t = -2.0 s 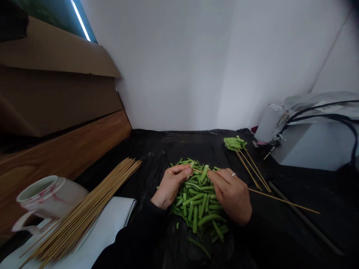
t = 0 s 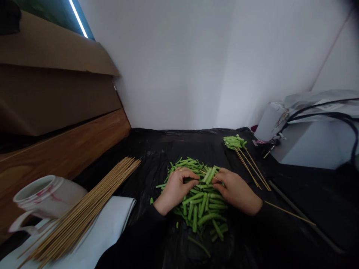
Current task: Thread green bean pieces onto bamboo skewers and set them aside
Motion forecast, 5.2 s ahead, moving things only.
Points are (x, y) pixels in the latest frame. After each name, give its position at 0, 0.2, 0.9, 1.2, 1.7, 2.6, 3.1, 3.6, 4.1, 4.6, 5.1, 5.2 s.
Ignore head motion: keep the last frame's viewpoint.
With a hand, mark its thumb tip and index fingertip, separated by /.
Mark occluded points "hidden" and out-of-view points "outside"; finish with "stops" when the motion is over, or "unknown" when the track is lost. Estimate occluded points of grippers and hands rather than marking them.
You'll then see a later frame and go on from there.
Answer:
bamboo skewer: (247, 193) (253, 195) (239, 188) (237, 191) (235, 189) (241, 188) (243, 188) (244, 189) (245, 190) (247, 189) (244, 188) (243, 189)
green bean piece: (211, 175) (211, 174) (211, 170) (209, 176) (208, 182) (208, 170) (204, 171) (204, 170) (205, 170) (207, 167) stops
green bean piece: (207, 175) (207, 174) (208, 169) (206, 173) (202, 181) (204, 169) (201, 170) (201, 170) (201, 170) (203, 167) stops
green bean piece: hidden hidden (197, 170) (199, 167) (196, 164) (188, 160) (189, 160) (191, 161) (191, 189) (192, 196) (191, 171) (186, 163)
left hand: (199, 181)/(201, 179) (197, 179)/(200, 178) (201, 178)/(201, 175) (202, 180)/(201, 175) (200, 175)/(198, 169) (187, 164)/(190, 162) (189, 165)/(191, 162) (190, 167)/(192, 163) (191, 166)/(193, 165) (191, 194)/(195, 189) (190, 173)/(191, 170) (186, 166)/(187, 165)
right hand: (216, 184)/(214, 188) (216, 180)/(215, 184) (213, 174)/(209, 177) (211, 178)/(209, 183) (211, 179)/(203, 175) (213, 175)/(209, 171) (214, 178)/(206, 173) (214, 178)/(206, 172) (214, 178)/(206, 173) (215, 174)/(209, 170) (216, 174)/(209, 166) (215, 176)/(207, 170)

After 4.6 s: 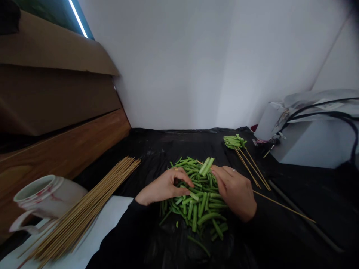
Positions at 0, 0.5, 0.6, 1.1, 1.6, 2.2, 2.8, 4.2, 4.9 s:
bamboo skewer: (248, 188) (245, 187) (244, 188) (243, 189) (244, 190) (243, 192) (244, 191) (243, 186) (234, 192)
green bean piece: (208, 167) (209, 165) (208, 167) (204, 172) (204, 172) (202, 174) (203, 173) (210, 166) (199, 168)
green bean piece: (204, 166) (206, 164) (204, 166) (200, 171) (200, 171) (198, 173) (199, 172) (206, 164) (195, 167)
green bean piece: (193, 195) (192, 170) (188, 162) (188, 164) (190, 164) (196, 169) (196, 169) (202, 163) (191, 166)
left hand: (192, 193)/(196, 188) (192, 172)/(192, 170) (187, 165)/(188, 164) (188, 165)/(192, 165) (190, 166)/(193, 166) (195, 172)/(197, 171) (199, 175)/(198, 175) (189, 165)/(190, 168) (197, 173)/(195, 172)
right hand: (216, 174)/(210, 170) (217, 173)/(210, 165) (216, 175)/(209, 169) (213, 179)/(205, 175) (213, 179)/(206, 175) (213, 182)/(204, 176) (214, 180)/(205, 174) (217, 174)/(210, 168) (208, 181)/(202, 177)

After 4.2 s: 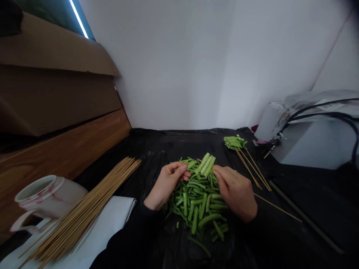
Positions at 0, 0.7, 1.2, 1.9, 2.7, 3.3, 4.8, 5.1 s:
bamboo skewer: (243, 187) (234, 193) (226, 189) (227, 186) (226, 187) (238, 177) (238, 181) (238, 181)
green bean piece: (210, 166) (200, 168) (199, 170) (198, 171) (198, 171) (207, 167) (206, 171) (206, 171)
green bean piece: (206, 164) (195, 167) (184, 166) (188, 162) (194, 170) (204, 166) (202, 170) (202, 170)
green bean piece: (203, 163) (191, 166) (180, 165) (184, 160) (189, 163) (201, 165) (199, 169) (199, 169)
green bean piece: hidden (183, 171) (175, 167) (171, 167) (170, 168) (173, 171) (184, 159) (184, 159)
left hand: (189, 166)/(190, 168) (197, 173)/(196, 172) (198, 173)/(195, 171) (188, 166)/(183, 170) (189, 165)/(188, 168) (171, 158)/(178, 158) (185, 165)/(185, 158) (185, 165)/(185, 158)
right hand: (217, 175)/(210, 168) (208, 182)/(202, 177) (209, 182)/(203, 177) (211, 181)/(204, 177) (210, 181)/(202, 178) (219, 174)/(212, 171) (217, 176)/(209, 171) (217, 177)/(209, 172)

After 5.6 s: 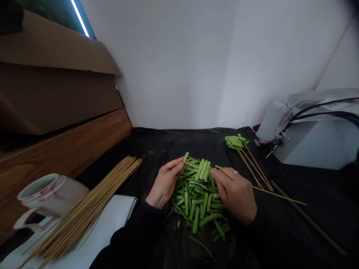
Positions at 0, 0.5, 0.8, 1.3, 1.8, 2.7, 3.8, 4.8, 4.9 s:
bamboo skewer: (241, 182) (238, 183) (237, 186) (235, 188) (233, 190) (237, 183) (242, 180) (237, 182) (235, 184)
green bean piece: (207, 170) (206, 172) (205, 172) (205, 174) (203, 175) (210, 166) (214, 162) (211, 166) (209, 169)
green bean piece: (204, 170) (202, 171) (201, 171) (201, 172) (199, 173) (207, 165) (211, 160) (208, 165) (205, 168)
green bean piece: (200, 169) (199, 169) (198, 170) (197, 172) (195, 172) (203, 163) (207, 159) (204, 164) (202, 166)
green bean piece: (185, 159) (184, 163) (184, 163) (184, 164) (191, 166) (199, 158) (203, 156) (200, 159) (197, 163)
left hand: (186, 163)/(185, 159) (184, 165)/(184, 162) (185, 164)/(183, 162) (185, 165)/(184, 162) (193, 171)/(191, 168) (193, 200)/(185, 197) (185, 212)/(207, 222) (183, 164)/(184, 161) (181, 163)/(183, 160)
right hand: (218, 177)/(210, 172) (218, 179)/(208, 173) (217, 180)/(207, 175) (214, 180)/(206, 177) (212, 183)/(203, 178) (218, 173)/(211, 170) (221, 168)/(216, 166) (218, 172)/(212, 170) (215, 174)/(210, 172)

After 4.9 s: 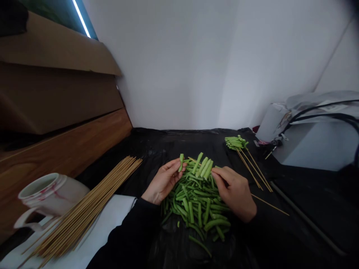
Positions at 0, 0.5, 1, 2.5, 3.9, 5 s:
bamboo skewer: (234, 185) (233, 187) (234, 187) (234, 189) (253, 181) (251, 185)
green bean piece: (209, 170) (205, 173) (206, 173) (204, 175) (226, 159) (222, 166)
green bean piece: (205, 168) (202, 172) (202, 172) (201, 173) (223, 158) (219, 164)
green bean piece: (202, 167) (198, 171) (198, 171) (197, 172) (220, 156) (217, 163)
green bean piece: (197, 163) (193, 167) (194, 167) (193, 169) (217, 153) (215, 161)
green bean piece: (181, 161) (181, 159) (183, 160) (185, 163) (213, 151) (212, 160)
left hand: (182, 163)/(183, 160) (183, 165)/(182, 159) (185, 166)/(183, 160) (186, 166)/(185, 163) (190, 170)/(190, 166) (190, 169)/(190, 167)
right hand: (215, 175)/(210, 173) (212, 178)/(207, 177) (212, 178)/(207, 177) (212, 180)/(206, 179) (228, 164)/(227, 165) (226, 169)/(226, 171)

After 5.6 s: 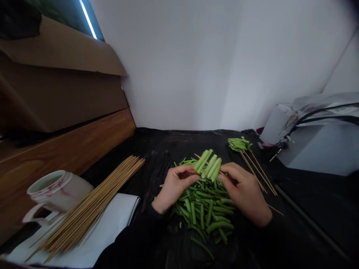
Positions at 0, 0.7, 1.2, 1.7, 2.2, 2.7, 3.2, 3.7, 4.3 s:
bamboo skewer: (237, 183) (234, 187) (237, 186) (235, 186) (237, 187) (238, 188) (236, 189) (236, 190) (239, 192)
green bean piece: (217, 170) (211, 173) (210, 174) (209, 175) (209, 174) (210, 175) (209, 176) stops
green bean piece: (213, 168) (208, 172) (206, 173) (206, 174) (206, 174) (206, 174) (205, 176) stops
green bean piece: (209, 166) (204, 170) (203, 171) (202, 173) stops
green bean piece: (205, 161) (199, 166) (198, 167) stops
green bean piece: (201, 159) (196, 165) (195, 167) stops
green bean piece: hidden (184, 163) (184, 161) (184, 160) (185, 161) (187, 162) (189, 164) stops
left hand: (201, 178)/(200, 171) (184, 161)/(183, 162) (187, 163)/(185, 153) (187, 163)/(188, 159) (187, 163)/(189, 159) (188, 164)/(189, 162) (191, 167)/(191, 165) (192, 167)/(194, 167) (195, 169)/(197, 173)
right hand: (220, 175)/(216, 175) (215, 177)/(211, 178) (216, 179)/(211, 179) (215, 179)/(210, 180) (215, 179)/(210, 180) (216, 180)/(212, 182) (215, 181)/(210, 183) stops

